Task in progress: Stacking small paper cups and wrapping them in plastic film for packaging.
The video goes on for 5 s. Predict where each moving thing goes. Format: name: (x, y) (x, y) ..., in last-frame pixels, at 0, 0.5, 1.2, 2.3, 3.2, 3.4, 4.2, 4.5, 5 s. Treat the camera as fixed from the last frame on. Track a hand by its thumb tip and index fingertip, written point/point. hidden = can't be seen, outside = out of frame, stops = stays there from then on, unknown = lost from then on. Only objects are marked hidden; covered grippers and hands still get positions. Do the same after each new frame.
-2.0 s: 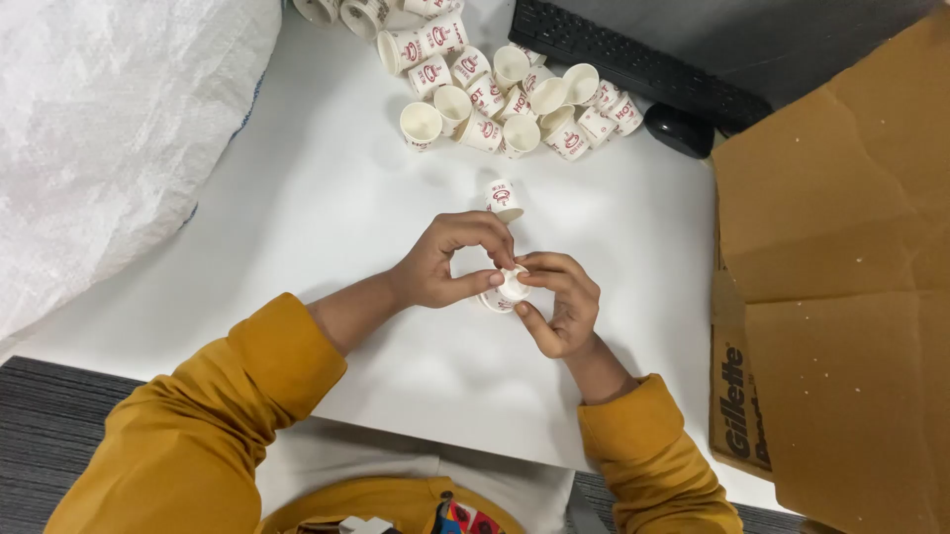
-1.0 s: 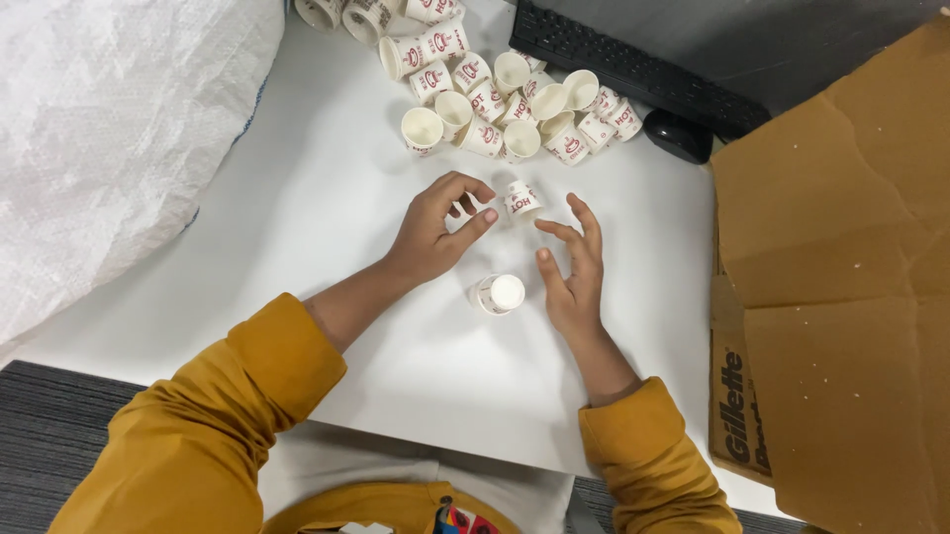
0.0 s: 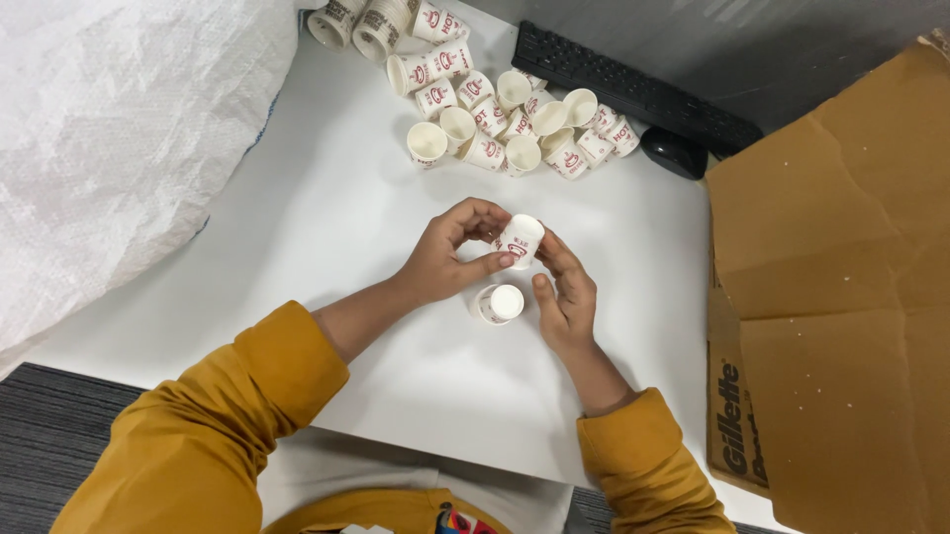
white paper cup with red print: (520, 240) (533, 252) (522, 279) (505, 299) stops
white paper cup with red print: (426, 150) (426, 150) (426, 150) (426, 150) (426, 150) (423, 155) (535, 246) (557, 243) (555, 259)
white paper cup with red print: (427, 141) (427, 141) (427, 141) (427, 141) (427, 141) (423, 148) (509, 228) (470, 190) (443, 167)
left hand: (509, 260)/(508, 223) (508, 259)/(526, 221) (501, 280)/(528, 255) (483, 305)/(508, 290) (439, 185)/(441, 153) (427, 176)/(424, 164) (495, 234)/(501, 233) (451, 192)/(461, 194) (439, 186)/(422, 149)
right hand: (538, 273)/(545, 235) (528, 280)/(558, 257) (528, 319)/(543, 256) (514, 310)/(514, 300) (573, 254)/(550, 237) (564, 256)/(542, 238) (531, 263)/(544, 229) (554, 261)/(579, 226) (558, 275)/(575, 243)

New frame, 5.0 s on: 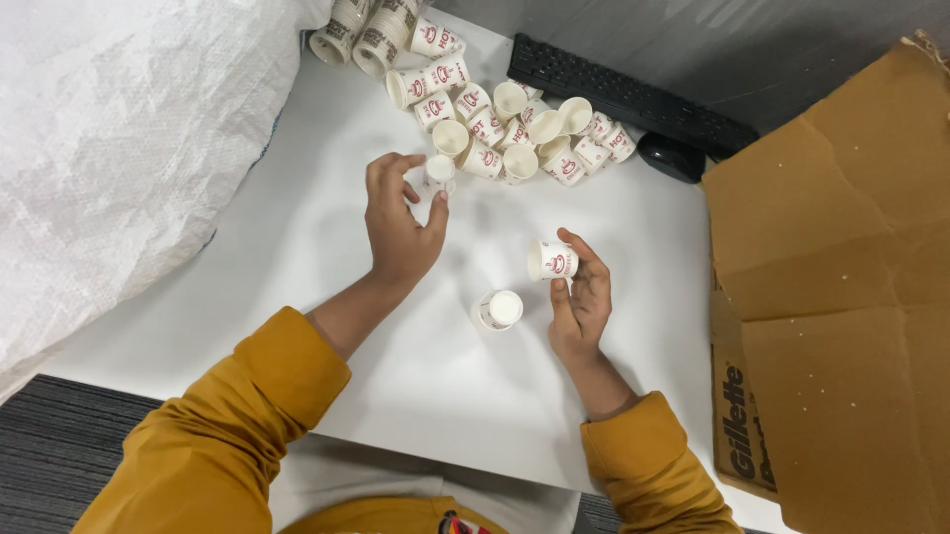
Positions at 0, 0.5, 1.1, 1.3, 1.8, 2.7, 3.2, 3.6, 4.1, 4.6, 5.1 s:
white paper cup with red print: (552, 261) (537, 266) (537, 276) (532, 279) (516, 296) (501, 299) (502, 300) (502, 300) (502, 300) (502, 300) hidden
white paper cup with red print: (439, 174) (435, 173) (435, 173) (435, 173) (435, 173) (435, 173) (435, 173) (443, 183) (503, 240) (511, 255) (517, 285)
left hand: (438, 192)/(419, 157) (506, 278)/(522, 259) (506, 285)/(520, 277) (503, 292)/(516, 282) (505, 297)/(513, 280) (491, 298)/(491, 291) (445, 196)/(419, 146) (450, 202)/(440, 175) (490, 251)/(498, 227) (496, 266)/(507, 228) (504, 295)/(528, 260)
right hand: (557, 277)/(573, 244) (548, 280)/(575, 242) (549, 300)/(563, 257) (546, 300)/(554, 258) (517, 309)/(524, 267) (518, 297)/(511, 282) (566, 266)/(537, 234) (557, 270)/(531, 240) (536, 281)/(536, 250) (534, 303)/(536, 266) (521, 303)/(543, 271)

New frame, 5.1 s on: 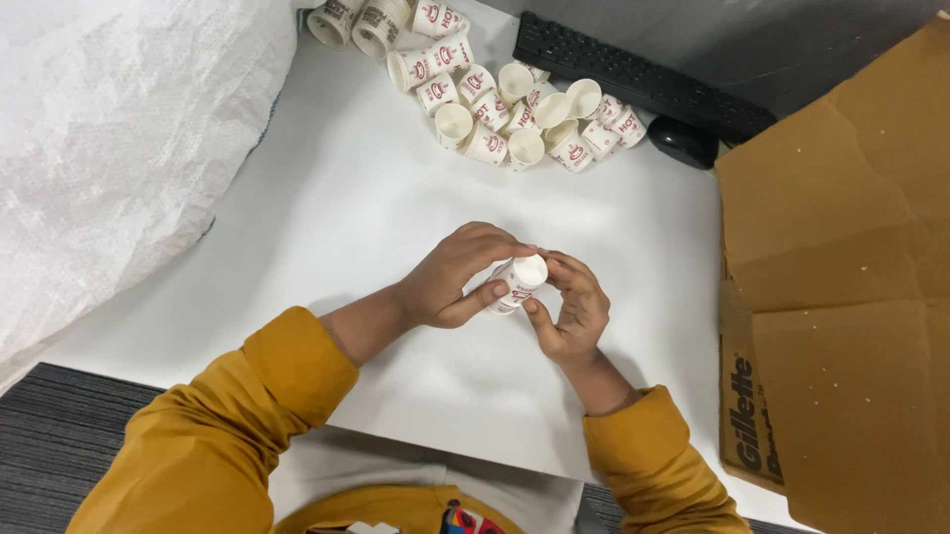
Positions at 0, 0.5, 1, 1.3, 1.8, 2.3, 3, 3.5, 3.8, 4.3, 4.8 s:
white paper cup with red print: (485, 144) (485, 144) (485, 144) (485, 144) (485, 144) (485, 144) (485, 144) (488, 146) (496, 179) (548, 238) (562, 235)
white paper cup with red print: hidden hidden hidden hidden hidden hidden hidden hidden hidden (510, 218) (462, 175)
left hand: (507, 287)/(532, 252) (503, 287)/(524, 254) (501, 294)/(519, 262) (511, 276)/(521, 243) (507, 286)/(520, 251) (500, 293)/(511, 266) (483, 222)/(482, 213) (486, 216)/(484, 161) (473, 194)/(477, 186) (490, 225)/(490, 214) (454, 189)/(437, 187)
right hand: (525, 295)/(547, 263) (527, 294)/(544, 259) (522, 296)/(535, 266) (532, 283)/(542, 245) (528, 289)/(537, 259) (524, 291)/(529, 277) (560, 287)/(559, 249) (557, 248)/(540, 229) (541, 252)/(543, 228) (543, 253)/(557, 229) (554, 252)/(580, 225)

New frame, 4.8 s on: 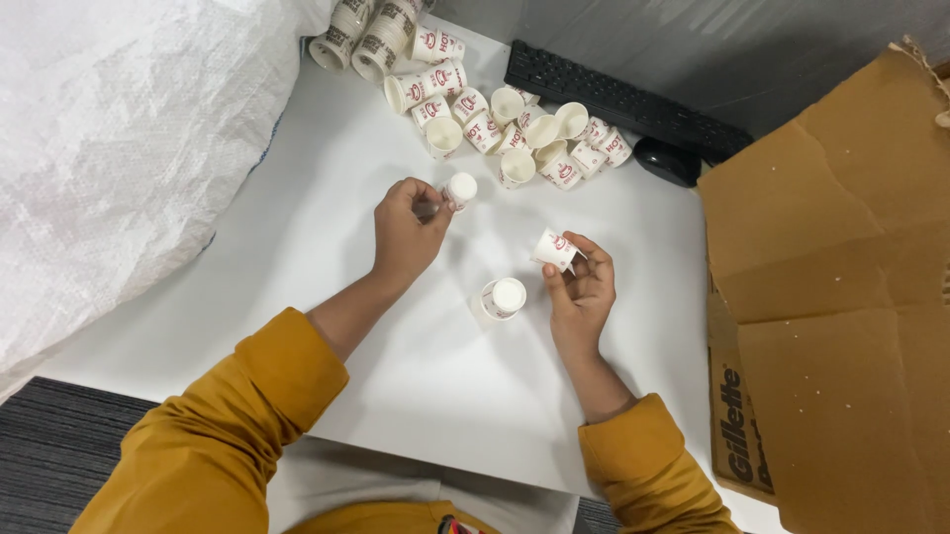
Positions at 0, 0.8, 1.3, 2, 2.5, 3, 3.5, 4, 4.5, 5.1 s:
white paper cup with red print: (555, 249) (539, 256) (518, 248) (514, 259) (514, 279) (512, 286) (511, 290) (509, 302) stops
white paper cup with red print: (459, 191) (457, 166) stops
left hand: (450, 205)/(434, 203) (496, 253)/(512, 227) (507, 261)/(520, 224) (497, 261)/(506, 245) (499, 277)/(511, 262) (499, 294)/(509, 271) (498, 300)/(511, 273) (491, 314)/(509, 284) (483, 317)/(508, 284) (485, 339)/(506, 289)
right hand: (548, 265)/(572, 240) (538, 276)/(566, 246) (527, 275)/(542, 241) (553, 336)/(540, 260) (530, 308)/(537, 270) (518, 305)/(533, 288) (516, 307)/(532, 291) (521, 313)/(529, 299) (513, 307)/(528, 299) (514, 309)/(531, 302)

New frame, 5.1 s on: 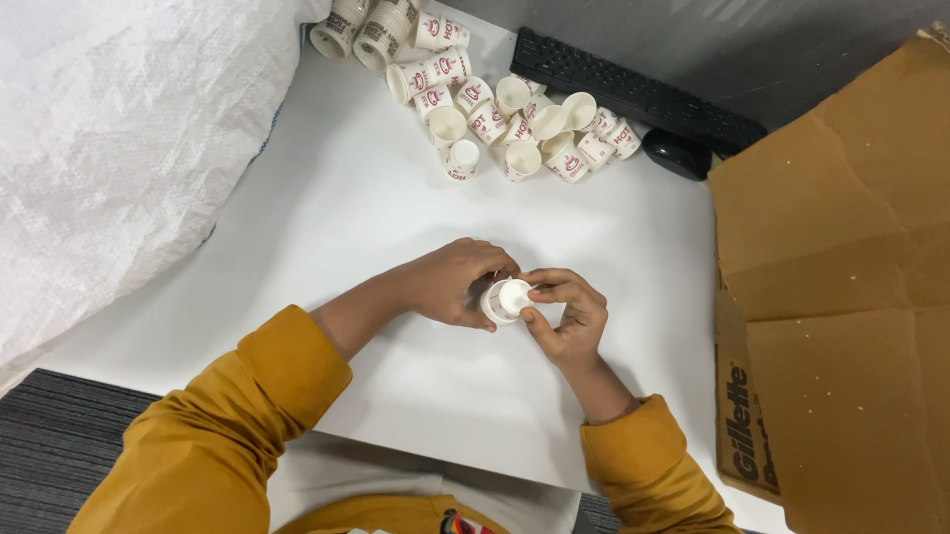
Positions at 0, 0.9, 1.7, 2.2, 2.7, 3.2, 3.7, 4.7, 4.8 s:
white paper cup with red print: (462, 159) (462, 159) (505, 227) (511, 227) (524, 234) (573, 267) (539, 284) (528, 278) (524, 277)
left hand: (490, 334)/(511, 283) (457, 222)/(476, 170) (490, 241)/(497, 219) (490, 223)/(498, 213) (500, 244)/(497, 238) (478, 217)/(484, 211) (477, 207)/(478, 189) (498, 239)/(506, 214) (498, 244)/(508, 218)
right hand: (519, 304)/(537, 298) (567, 251)/(549, 234) (533, 265)/(528, 237) (531, 270)/(533, 235) (542, 258)/(540, 223) (572, 293)/(612, 270) (539, 300)/(583, 267) (532, 295)/(562, 253) (530, 295)/(560, 253)

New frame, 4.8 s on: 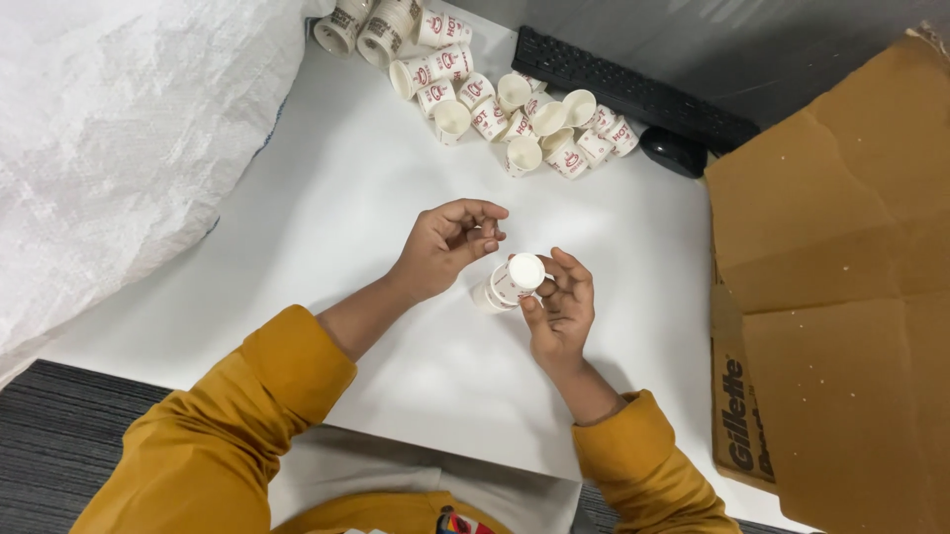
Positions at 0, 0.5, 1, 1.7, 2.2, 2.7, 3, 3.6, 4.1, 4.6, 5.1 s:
white paper cup with red print: (451, 122) (451, 122) (451, 122) (451, 122) (451, 122) (441, 123) (493, 169) (528, 227) (528, 277) (524, 268) (518, 274)
left hand: (495, 243)/(505, 217) (506, 280)/(516, 260) (498, 286)/(508, 270) (503, 268)/(502, 248) (440, 163)/(441, 151) (452, 194)/(445, 152) (469, 197)/(478, 182) (494, 241)/(501, 227) (511, 292)/(512, 250) (515, 290)/(515, 241) (505, 282)/(522, 251)
right hand: (526, 294)/(556, 252) (521, 295)/(541, 265) (523, 298)/(533, 275) (550, 298)/(550, 271) (562, 259)/(576, 245) (575, 256)/(575, 247) (566, 260)/(563, 242) (556, 324)/(549, 249) (532, 331)/(556, 297) (530, 303)/(550, 277) (521, 299)/(540, 269)

